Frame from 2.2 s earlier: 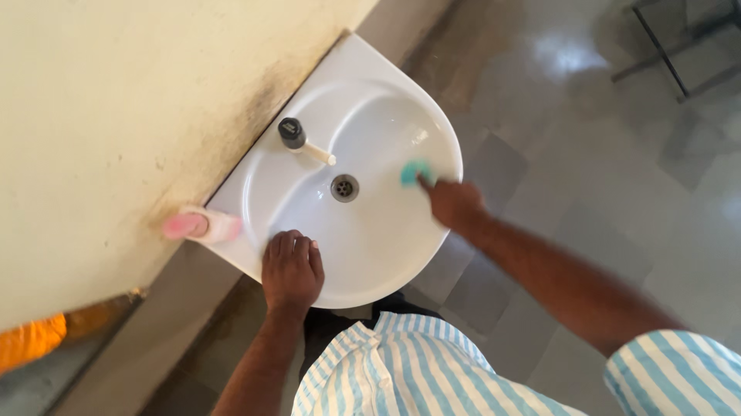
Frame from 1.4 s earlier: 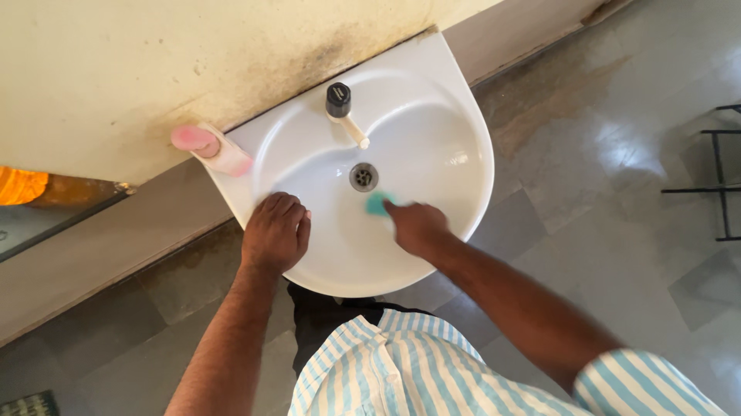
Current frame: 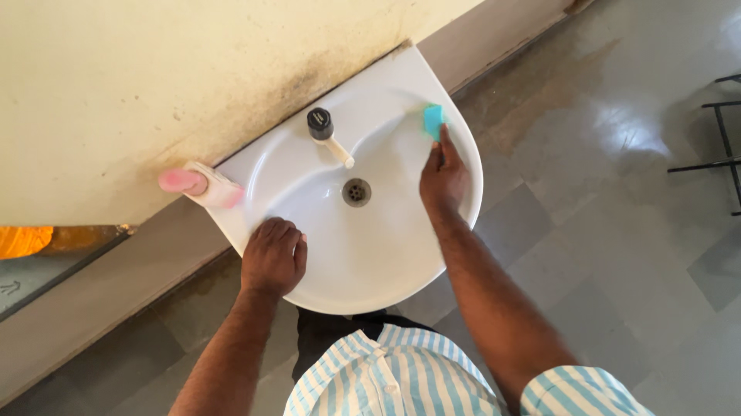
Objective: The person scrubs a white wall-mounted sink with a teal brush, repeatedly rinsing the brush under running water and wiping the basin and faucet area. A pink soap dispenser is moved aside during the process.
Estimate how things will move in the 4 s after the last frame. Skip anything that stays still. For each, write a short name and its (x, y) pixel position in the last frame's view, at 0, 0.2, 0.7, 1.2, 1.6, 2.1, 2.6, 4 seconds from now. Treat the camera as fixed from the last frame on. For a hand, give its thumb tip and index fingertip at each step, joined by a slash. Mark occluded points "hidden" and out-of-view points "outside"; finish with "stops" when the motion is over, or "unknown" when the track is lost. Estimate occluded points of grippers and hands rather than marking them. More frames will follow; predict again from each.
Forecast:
teal scrub brush: (434, 121) (358, 124) (400, 82) (387, 77) (436, 108) (434, 103) (382, 274) (328, 255)
left hand: (302, 238)/(298, 240) (300, 237)/(295, 240) (297, 237)/(293, 238) (298, 240)/(296, 243) (298, 242)/(296, 245) (298, 243)/(294, 246) (290, 242)/(285, 245) (222, 204)/(170, 168)
right hand: (427, 148)/(434, 129) (386, 138)/(384, 116) (401, 106)/(400, 88) (397, 100)/(393, 79) (447, 127)/(448, 105) (452, 130)/(446, 108) (411, 282)/(404, 269) (333, 273)/(335, 254)

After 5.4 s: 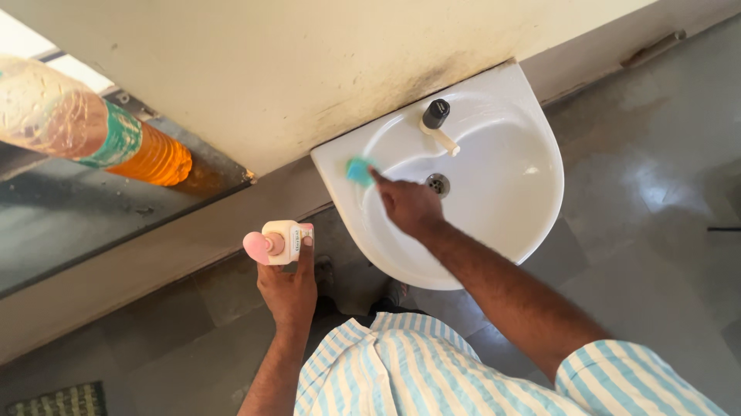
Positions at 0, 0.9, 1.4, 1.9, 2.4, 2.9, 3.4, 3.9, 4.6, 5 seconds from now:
teal scrub brush: (361, 172) (371, 144) (403, 144) (364, 156) (350, 198) (365, 225) (349, 185) (386, 229) (386, 215) (482, 187)
pink soap dispenser: (281, 242) (278, 252) (244, 221) (228, 211) (233, 217) (243, 223) (251, 203) (312, 141) (360, 159) (360, 159)
left hand: (308, 238)/(291, 229) (306, 247)/(297, 238) (280, 226)/(274, 214) (264, 223)/(262, 209) (273, 224)/(269, 210) (285, 225)/(275, 213) (294, 210)/(283, 195) (336, 159)/(317, 130) (354, 191)/(300, 158) (381, 247)/(339, 228)
right hand: (390, 184)/(380, 162) (380, 176)/(369, 153) (405, 170)/(404, 156) (387, 175)/(389, 155) (369, 212)/(362, 188) (387, 241)/(374, 219) (373, 207)/(367, 184) (404, 241)/(402, 227) (414, 237)/(405, 223) (490, 206)/(486, 202)

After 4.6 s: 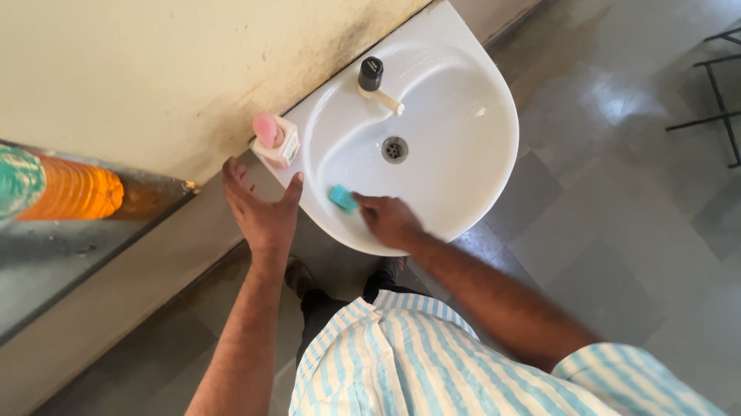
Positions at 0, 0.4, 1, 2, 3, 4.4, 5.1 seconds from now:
teal scrub brush: (344, 199) (433, 146) (436, 97) (439, 160) (445, 176) (368, 222) (408, 224)
left hand: (298, 182)/(229, 162) (340, 231)/(290, 223) (362, 208)/(348, 193) (429, 217)/(416, 213) (397, 272)/(389, 268) (370, 243)/(356, 234) (348, 237)/(344, 229)
right hand: (377, 214)/(366, 202) (445, 164)/(441, 161) (454, 114)/(448, 113) (460, 149)/(434, 151) (450, 169)/(437, 174) (401, 224)/(391, 220) (439, 235)/(429, 223)

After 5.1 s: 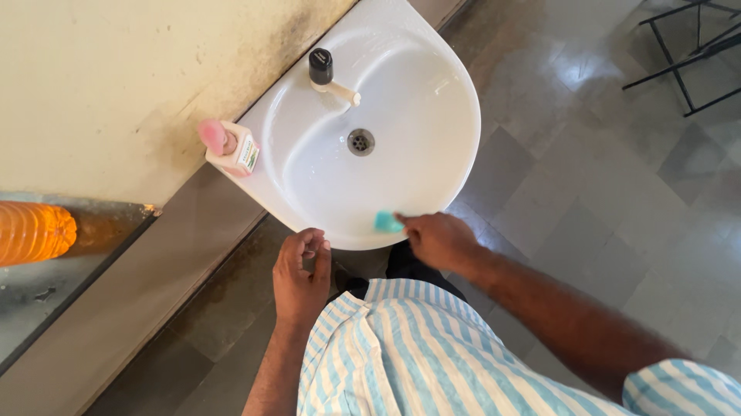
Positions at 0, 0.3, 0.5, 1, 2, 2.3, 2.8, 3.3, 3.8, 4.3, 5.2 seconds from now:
teal scrub brush: (390, 222) (460, 111) (438, 156) (437, 101) (360, 173) (317, 188) (418, 131) (444, 136) (431, 156) (423, 175) (401, 109)
left hand: (325, 242)/(320, 234) (329, 243)/(324, 236) (327, 242)/(323, 234) (359, 229)/(352, 222) (386, 234)/(379, 231) (382, 224)/(374, 221) (374, 203)/(361, 194) (378, 181)/(369, 164) (376, 148)/(363, 116) (339, 80)/(338, 62) (326, 75)/(320, 62)
right hand: (422, 229)/(411, 218) (466, 127)/(474, 127) (451, 162)/(450, 158) (452, 124)/(436, 110) (378, 174)/(358, 163) (345, 195)/(338, 194) (437, 143)/(426, 141) (458, 152)/(447, 141) (445, 175)/(431, 157) (434, 196)/(424, 168) (417, 135)/(404, 110)

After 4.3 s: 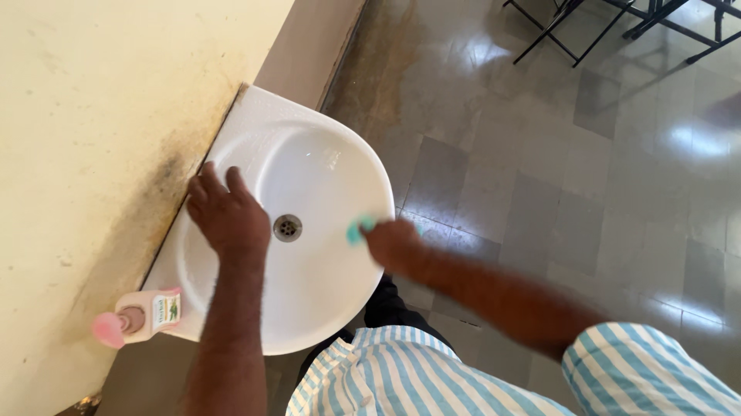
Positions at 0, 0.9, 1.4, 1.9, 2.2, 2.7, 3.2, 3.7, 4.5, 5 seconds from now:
teal scrub brush: (360, 231) (316, 177) (348, 215) (376, 216) (349, 253) (339, 279) (334, 289) (319, 292) (344, 272) (314, 298)
black faucet knob: (210, 191) (211, 179) (216, 173) (216, 185) stops
left hand: (240, 191)/(231, 177) (229, 185)/(218, 175) (235, 176)/(225, 164) (317, 281)/(305, 257) (316, 293)/(302, 272) (311, 297)/(304, 279) (302, 294)/(297, 284) (294, 289)/(287, 279) (294, 290)/(286, 281) (292, 293)/(287, 285)
right hand: (377, 248)/(359, 223) (340, 196)/(320, 177) (365, 226)/(358, 218) (393, 235)/(384, 220) (374, 263)/(361, 244) (366, 285)/(355, 271) (357, 300)/(351, 281) (345, 297)/(334, 286) (368, 277)/(354, 271) (340, 284)/(329, 282)

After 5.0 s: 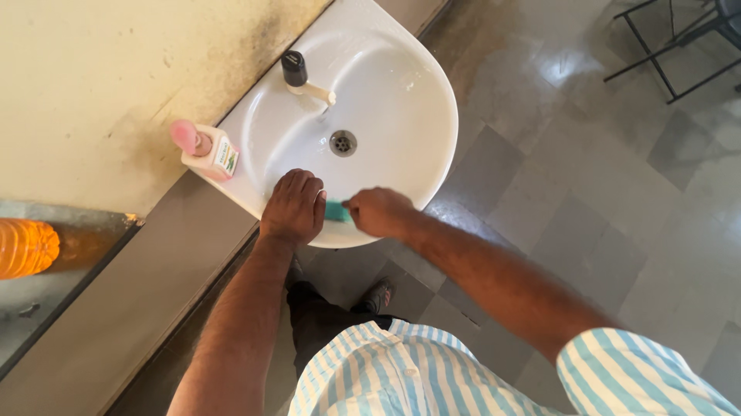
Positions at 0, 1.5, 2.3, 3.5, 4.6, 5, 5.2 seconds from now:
teal scrub brush: (337, 211) (296, 170) (334, 215) (366, 158) (328, 157) (330, 158) (336, 149)
left hand: (321, 194)/(318, 186) (321, 189)/(312, 172) stops
right hand: (366, 206)/(355, 203) (322, 190)/(315, 185) (339, 212)/(332, 210) (386, 163)/(381, 162) (355, 152)/(354, 153) (355, 154)/(338, 141) (356, 156)/(341, 141)

